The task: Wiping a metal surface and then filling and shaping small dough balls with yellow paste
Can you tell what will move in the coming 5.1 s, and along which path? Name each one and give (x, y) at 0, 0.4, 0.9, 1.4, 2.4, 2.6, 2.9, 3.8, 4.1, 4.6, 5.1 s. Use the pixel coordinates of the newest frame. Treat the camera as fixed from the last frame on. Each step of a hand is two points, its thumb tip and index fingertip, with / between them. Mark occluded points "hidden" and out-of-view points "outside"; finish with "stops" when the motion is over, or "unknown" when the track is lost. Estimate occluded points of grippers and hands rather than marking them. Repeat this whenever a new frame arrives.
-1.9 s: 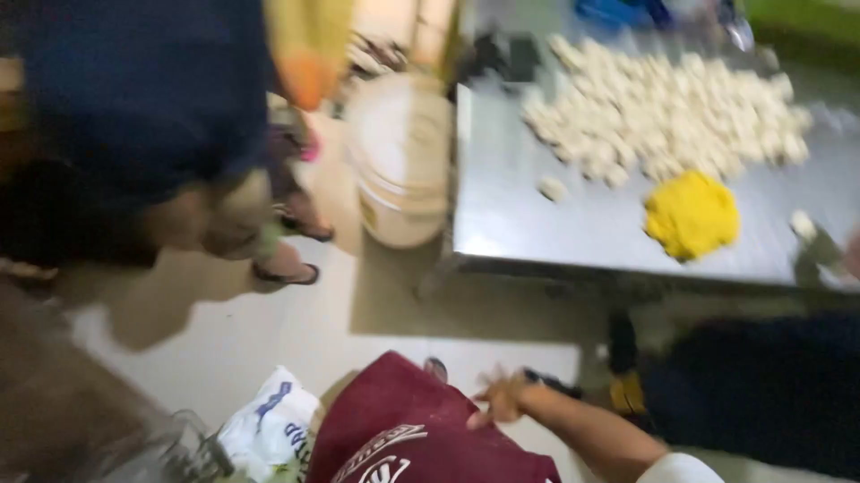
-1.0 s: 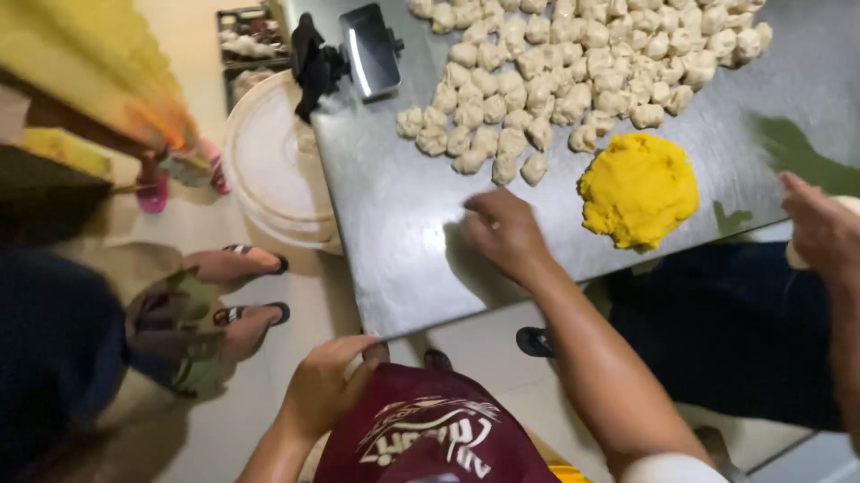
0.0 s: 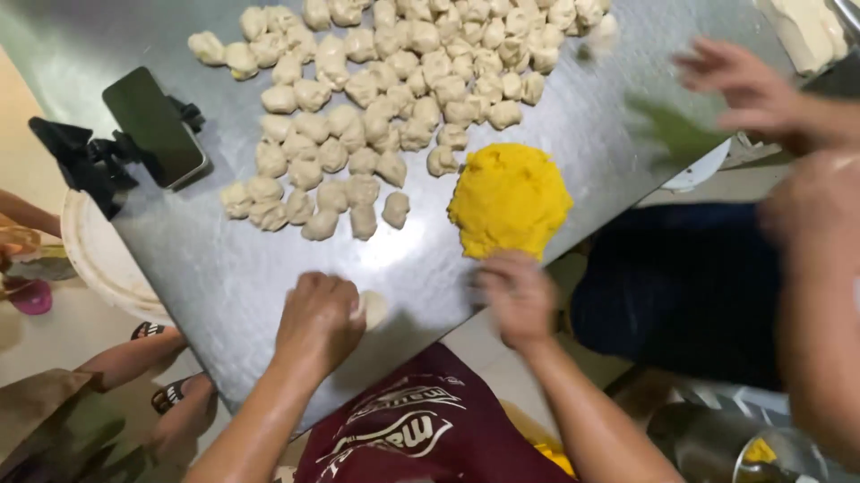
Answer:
pale dough ball: (370, 309) (331, 309) (399, 298) (386, 295) (382, 288) (392, 295) (391, 273) (407, 276) (406, 287) hidden hidden
small piece of yellow paste: hidden hidden (430, 293) (380, 293) hidden hidden hidden hidden hidden hidden hidden
left hand: (364, 316)/(349, 306) (333, 318)/(333, 297) (384, 278)/(399, 278) (397, 302)/(380, 262) (439, 342)/(417, 301) (437, 361)/(414, 304) (407, 350)/(402, 303) (392, 312)/(401, 288) (398, 331)/(405, 293) (338, 333)/(337, 325) (311, 345)/(310, 326)
right hand: (478, 287)/(482, 263) (525, 253)/(544, 246) (435, 294)/(445, 278) (414, 315)/(403, 299) (361, 248)/(352, 221) (340, 233)/(331, 201) (397, 299)/(395, 268) (415, 303)/(408, 284) (407, 306)/(401, 298) (358, 293)/(387, 252) (335, 285)/(347, 218)

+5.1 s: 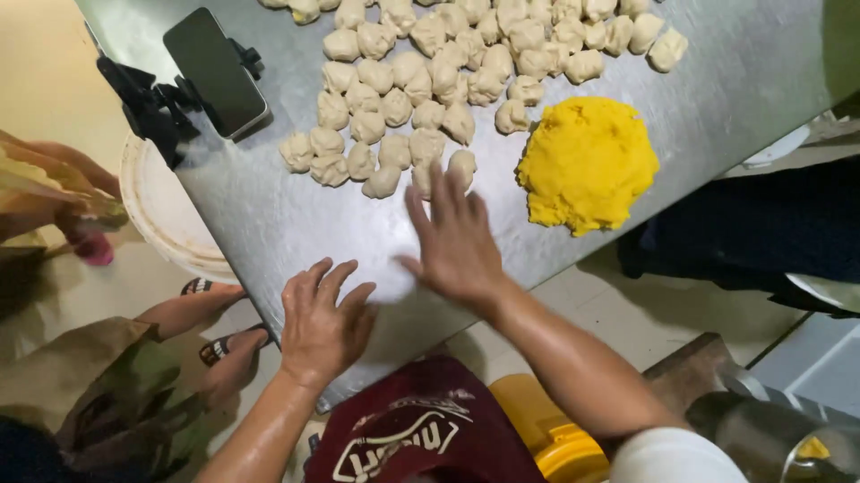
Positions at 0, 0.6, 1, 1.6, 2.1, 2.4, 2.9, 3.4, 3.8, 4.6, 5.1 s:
pale dough ball: hidden (468, 338) outside hidden hidden hidden hidden hidden hidden hidden hidden
pale dough ball: (462, 166) (462, 166) (457, 195) (448, 239) (441, 277) (434, 286) (422, 300) (445, 300) (479, 321) (478, 281) (452, 269)
small piece of yellow paste: hidden hidden hidden hidden hidden hidden hidden (636, 259) (481, 316) hidden hidden
left hand: (370, 305)/(370, 286) (361, 300)/(358, 280) (347, 347)/(326, 312) (353, 410)/(352, 388) (349, 341)/(350, 334) (355, 370)/(356, 360) (415, 306)/(409, 280) (447, 293)/(440, 273) (478, 322)/(476, 279) (476, 282)/(477, 273) (496, 339)/(480, 291)
right hand: (396, 244)/(412, 172) (473, 359)/(469, 337) outside (522, 428)/(513, 398) (443, 278)/(440, 257) (382, 277)/(383, 242) (600, 248)/(626, 230) (632, 265)/(657, 244) (505, 319)/(495, 281) (487, 282)/(482, 261) (465, 242)/(450, 206)

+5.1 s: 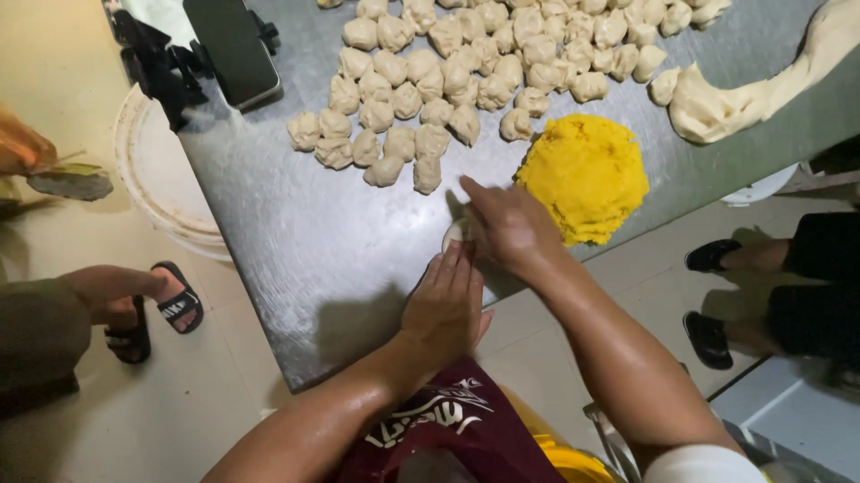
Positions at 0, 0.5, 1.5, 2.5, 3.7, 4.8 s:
pale dough ball: (427, 174) (427, 174) (427, 174) (427, 174) hidden (462, 242)
left hand: (487, 312)/(478, 262) (460, 337)/(469, 282) (469, 246)/(475, 221) (394, 289)/(394, 266) (386, 297)/(386, 277) (392, 300)/(390, 291)
right hand: (470, 212)/(460, 175) (458, 217)/(454, 189) (473, 245)/(475, 227) (419, 315)/(436, 260) outside (396, 205)/(397, 168)

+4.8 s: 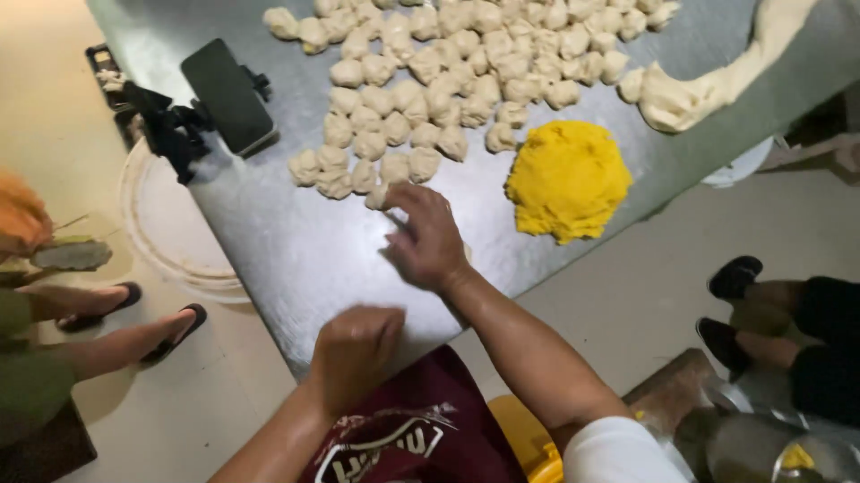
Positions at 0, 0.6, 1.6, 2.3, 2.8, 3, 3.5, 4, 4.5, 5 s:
pale dough ball: (465, 252) (436, 282) (439, 247) (461, 236) (457, 237) (454, 238) (458, 233) (457, 242) (464, 228) (463, 238)
small piece of yellow paste: hidden hidden (445, 243) (462, 229) hidden hidden hidden hidden hidden hidden
left hand: (406, 317)/(403, 309) (446, 271)/(443, 263) (449, 262)/(440, 223) (473, 250)/(457, 222) (464, 261)/(462, 238) (494, 302)/(481, 258) (476, 326)/(482, 275) (445, 314)/(450, 278) (454, 311)/(449, 279) (455, 282)/(463, 252)
right hand: (398, 226)/(394, 192) (608, 190)/(629, 170) (474, 264)/(466, 249) (480, 240)/(476, 232) (470, 237)/(459, 206) (463, 214)/(451, 189) (441, 193)/(424, 169) (452, 299)/(455, 271) (472, 301)/(470, 277) (477, 269)/(466, 253)

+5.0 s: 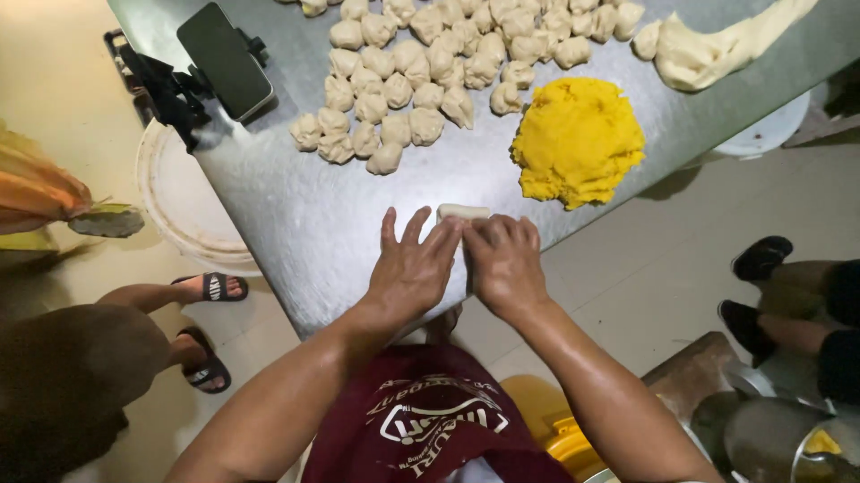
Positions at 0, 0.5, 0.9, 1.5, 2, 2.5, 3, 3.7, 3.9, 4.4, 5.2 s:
pale dough ball: (464, 213) (456, 236) (448, 232) (436, 226) (593, 401) hidden hidden hidden hidden hidden hidden
pale dough ball: (384, 158) (384, 158) (384, 158) (384, 158) (384, 158) (384, 158) (448, 204) (463, 246) (429, 239) (480, 206) (450, 214)
left hand: (452, 256)/(461, 226) (445, 281)/(444, 249) (389, 267)/(382, 241) (384, 263)/(380, 245) (383, 272)/(378, 248) (384, 268)/(374, 235) (285, 303)/(279, 281) (467, 249)/(456, 232) (429, 241)/(432, 226) (469, 182)/(483, 187) (456, 217)/(449, 187)
right hand: (476, 244)/(465, 227) (466, 250)/(461, 244) (401, 267)/(420, 214) (442, 237)/(436, 195) (605, 408)/(591, 352) (611, 432)/(611, 415) (439, 203)/(444, 194) (617, 155)/(634, 125) (612, 153)/(624, 132) (502, 198)/(504, 178) (468, 211)/(465, 201)

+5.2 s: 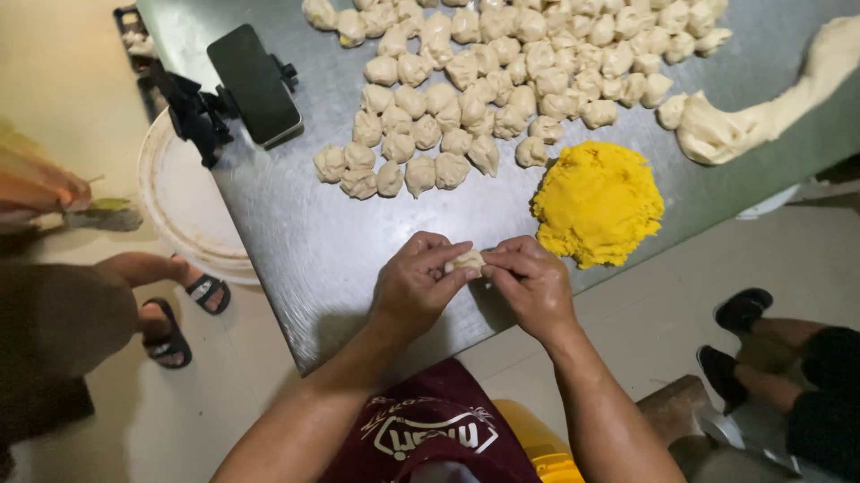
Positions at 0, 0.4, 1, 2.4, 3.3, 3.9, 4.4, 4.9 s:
pale dough ball: (466, 264) (462, 240) (459, 247) hidden (464, 259) (452, 258) (443, 257) hidden
left hand: (473, 271)/(468, 239) (488, 297)/(482, 254) (482, 346)/(477, 284) (466, 253)/(468, 223) (448, 319)/(452, 281) (382, 293)/(373, 277) (371, 290)/(367, 276) (374, 302)/(366, 275)
right hand: (485, 264)/(483, 254) (478, 242)/(462, 211) (424, 187)/(419, 145) (472, 248)/(470, 221) (466, 293)/(460, 287) (402, 259)/(418, 199) (458, 254)/(453, 222) outside

